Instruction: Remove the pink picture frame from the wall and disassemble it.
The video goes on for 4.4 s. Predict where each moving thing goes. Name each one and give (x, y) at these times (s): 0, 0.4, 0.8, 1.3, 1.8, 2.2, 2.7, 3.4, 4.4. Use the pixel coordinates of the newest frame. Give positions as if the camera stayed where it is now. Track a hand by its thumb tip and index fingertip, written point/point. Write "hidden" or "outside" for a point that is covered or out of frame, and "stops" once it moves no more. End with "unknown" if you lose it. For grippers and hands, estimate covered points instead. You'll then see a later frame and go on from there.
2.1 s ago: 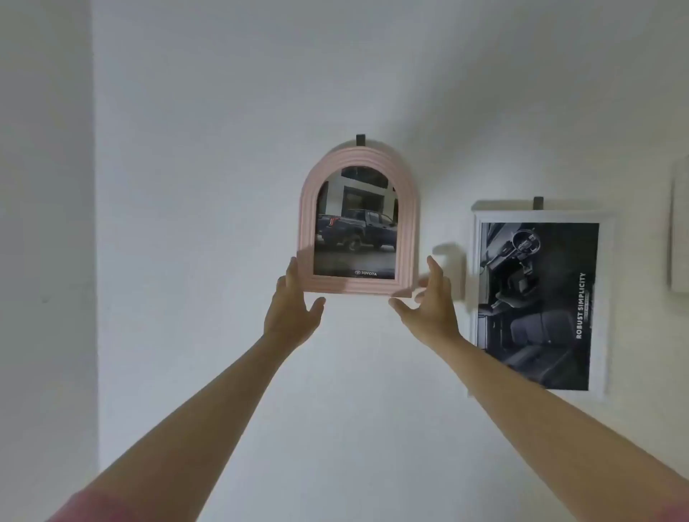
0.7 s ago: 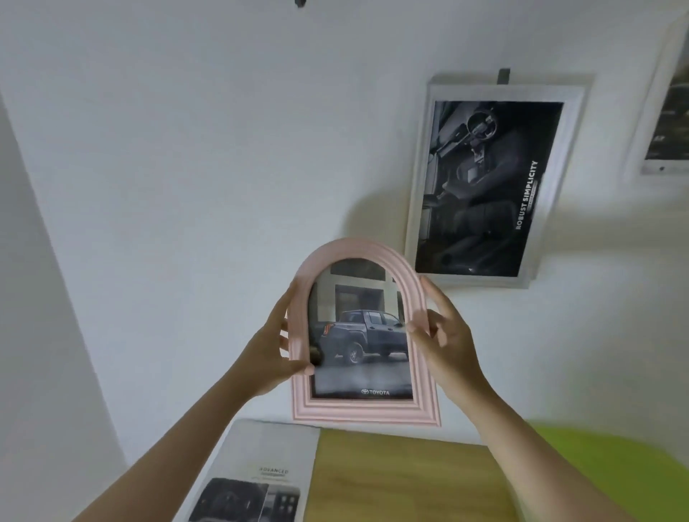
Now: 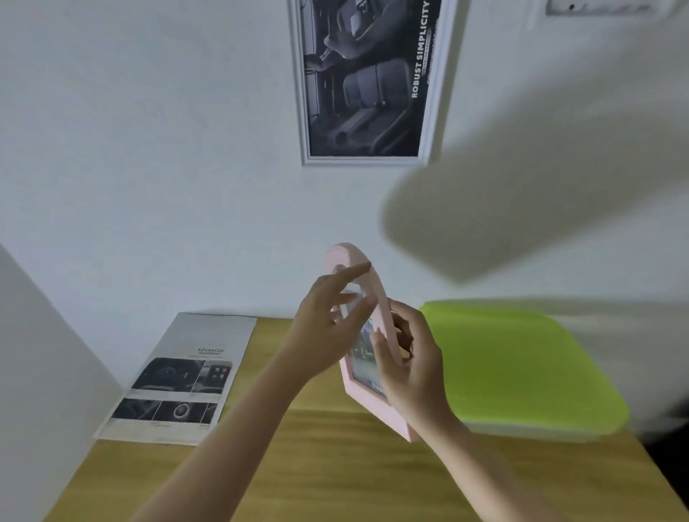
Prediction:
pink arched picture frame: (369, 342) (354, 374) (345, 393) (328, 428) (316, 470) (315, 466) (316, 469) stops
brown arched backing board: hidden hidden (346, 390) (327, 426) (317, 469) stops
left hand: (373, 295)/(372, 261) (352, 315)/(350, 293) (288, 339)/(302, 323) (268, 434)/(270, 402) outside/(262, 483) outside/(263, 480) outside/(263, 479) outside/(261, 473) outside/(264, 470)
right hand: (376, 334)/(382, 307) (339, 379)/(352, 329) (375, 373)/(384, 343) (369, 436)/(382, 399) (351, 483)/(368, 447) (348, 484)/(369, 448) (343, 446)/(361, 417) (317, 416)/(321, 387) (310, 415)/(316, 383)

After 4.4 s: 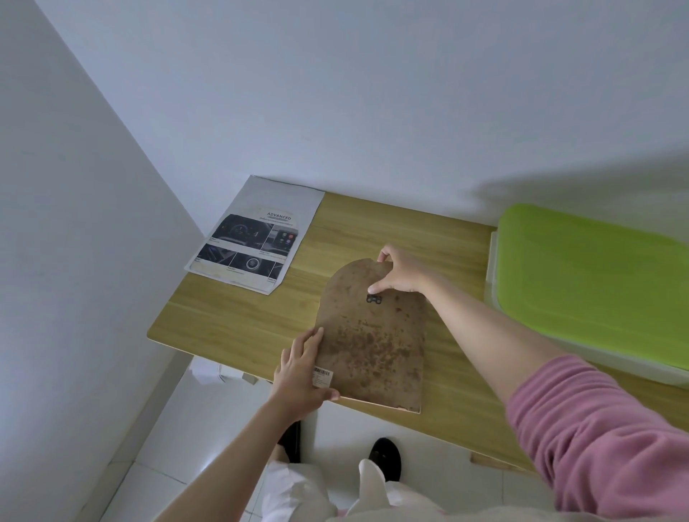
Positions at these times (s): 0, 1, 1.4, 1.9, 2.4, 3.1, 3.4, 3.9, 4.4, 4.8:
pink arched picture frame: (370, 338) (332, 284) stops
brown arched backing board: (371, 335) (371, 332) (345, 305) (337, 281) (410, 311) (424, 327) (426, 320) (433, 319) stops
left hand: (341, 392)/(321, 324) (341, 390)/(319, 323) (316, 357)/(297, 295) (305, 327)/(292, 267) (367, 366)/(361, 298) (383, 371)/(374, 326) (383, 363)/(373, 319) (391, 369)/(383, 327) (343, 331)/(339, 306) (297, 298)/(288, 270)
right hand: (369, 290)/(378, 263) (401, 385)/(422, 353) (369, 351)/(392, 324) (358, 329)/(386, 304) (445, 368)/(461, 341) (455, 381)/(465, 359) (451, 379)/(463, 360) (464, 380)/(463, 366) (422, 336)/(425, 325) (357, 288)/(372, 273)

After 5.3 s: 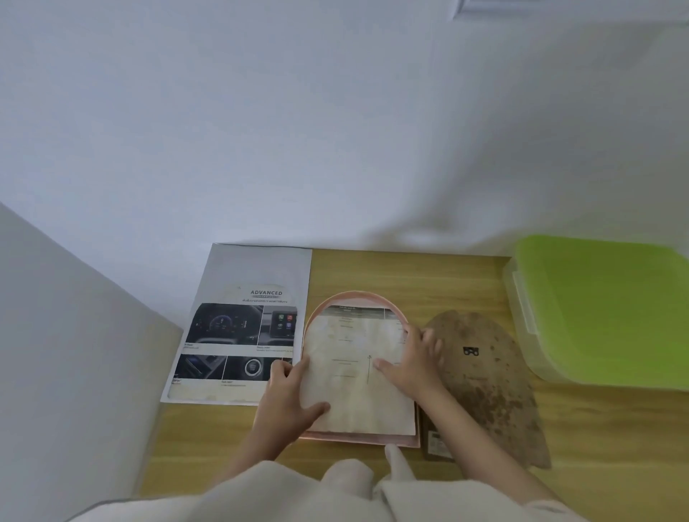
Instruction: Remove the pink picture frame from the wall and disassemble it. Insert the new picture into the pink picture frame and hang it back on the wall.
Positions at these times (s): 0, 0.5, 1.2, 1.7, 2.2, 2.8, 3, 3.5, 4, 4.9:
arched picture of a dark pickup with pale back: (357, 370) (358, 371) (420, 404) (574, 493) (605, 459) (608, 447) stops
left hand: (330, 401)/(306, 351) (331, 402)/(306, 353) (377, 427)/(364, 386) (545, 518)/(538, 478) (587, 484)/(569, 445) (580, 482)/(557, 447) (511, 461)/(496, 434) (262, 402)/(254, 380) (210, 374)/(188, 351) (203, 373)/(184, 347)
right hand: (375, 357)/(403, 327) (395, 367)/(404, 323) (466, 402)/(478, 367) (624, 495)/(630, 458) (659, 463)/(665, 433) (643, 451)/(648, 431) (570, 431)/(570, 409) (349, 372)/(355, 347) (271, 311)/(288, 284) (263, 294)/(254, 273)

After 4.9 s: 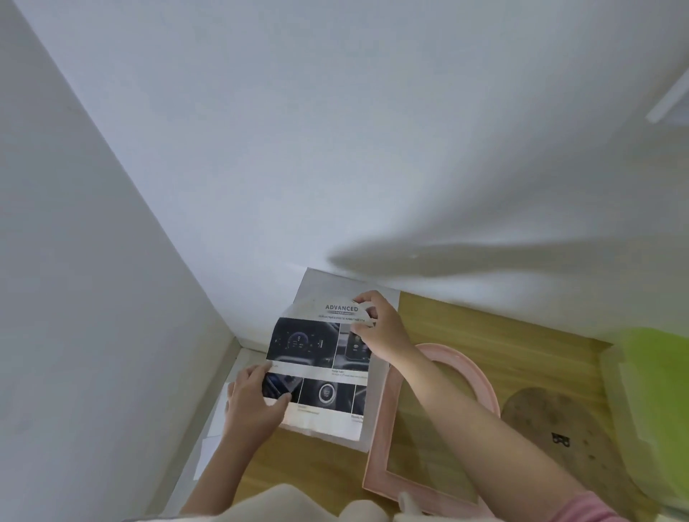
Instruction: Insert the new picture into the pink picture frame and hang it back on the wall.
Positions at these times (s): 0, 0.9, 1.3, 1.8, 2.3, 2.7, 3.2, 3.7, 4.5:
brown arched backing board: (568, 463) (568, 463) (568, 463) (568, 463) (568, 463) (568, 463) (564, 487) (496, 453) (440, 419)
arched brochure picture of a white pickup and dashboard: (320, 368) (443, 439) (441, 434) (442, 436) (433, 435) (433, 435) (433, 435) (433, 435) hidden
left hand: (288, 394)/(272, 362) (400, 441)/(393, 398) (400, 442)/(393, 399) (406, 440)/(399, 403) outside/(498, 488) outside outside outside/(448, 500) (390, 479)/(382, 439)
right hand: (357, 328)/(353, 305) (477, 397)/(480, 375) (462, 404)/(479, 374) (479, 400)/(487, 378) (599, 497)/(604, 472) outside outside/(632, 514) (545, 506)/(565, 473) (479, 469)/(502, 443)

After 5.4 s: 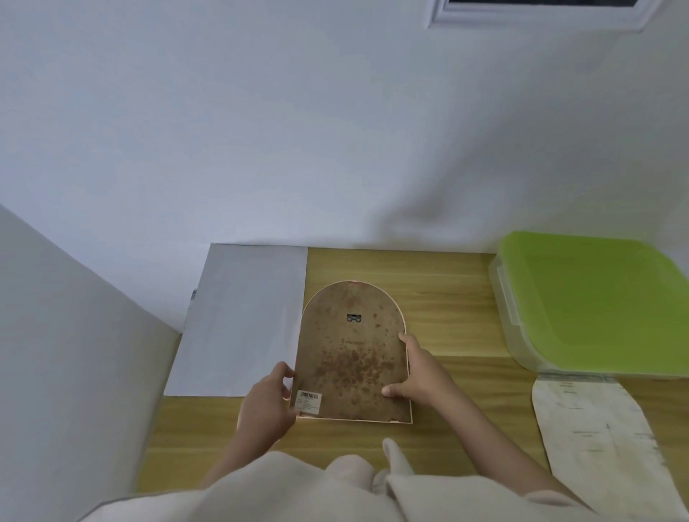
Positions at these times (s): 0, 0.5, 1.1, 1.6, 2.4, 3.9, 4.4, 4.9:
pink arched picture frame: (352, 353) (353, 354) (351, 357) (361, 360) (405, 316) outside hidden hidden
left hand: (299, 409)/(294, 380) (304, 407)/(302, 350) (298, 411)/(303, 357) (303, 415)/(309, 369) (393, 387)/(397, 352) outside unknown
right hand: (379, 392)/(401, 332) (379, 395)/(397, 317) (377, 369)/(392, 304) (382, 370)/(400, 315) (387, 310)/(427, 242) outside unknown

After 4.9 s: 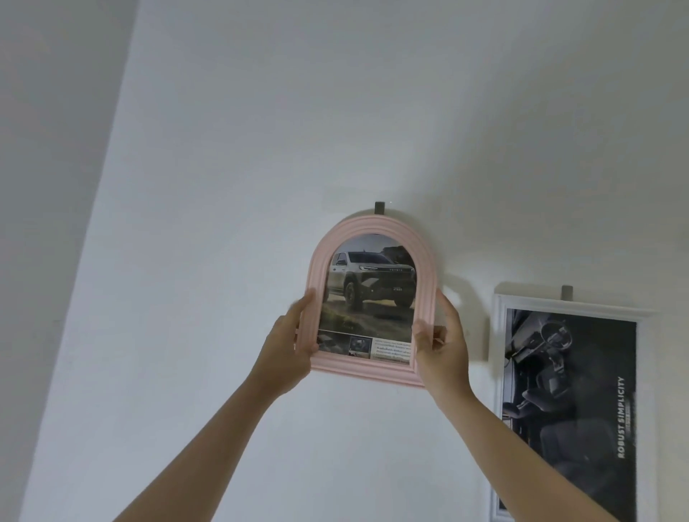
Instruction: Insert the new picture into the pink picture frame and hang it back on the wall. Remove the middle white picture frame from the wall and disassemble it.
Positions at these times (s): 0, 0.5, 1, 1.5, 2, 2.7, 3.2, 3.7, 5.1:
white rectangular frame with car interior picture: (571, 418) (571, 418) (571, 418) (571, 418) (571, 418) (563, 405) outside outside outside
left hand: (312, 344)/(314, 291) (309, 355)/(311, 310) (319, 372)/(306, 326) (473, 497)/(454, 441) outside/(492, 474) outside/(496, 489) outside outside outside
right hand: (419, 321)/(434, 290) (411, 354)/(428, 324) (415, 378)/(433, 338) (546, 494)/(569, 445) outside/(663, 489) outside outside outside outside

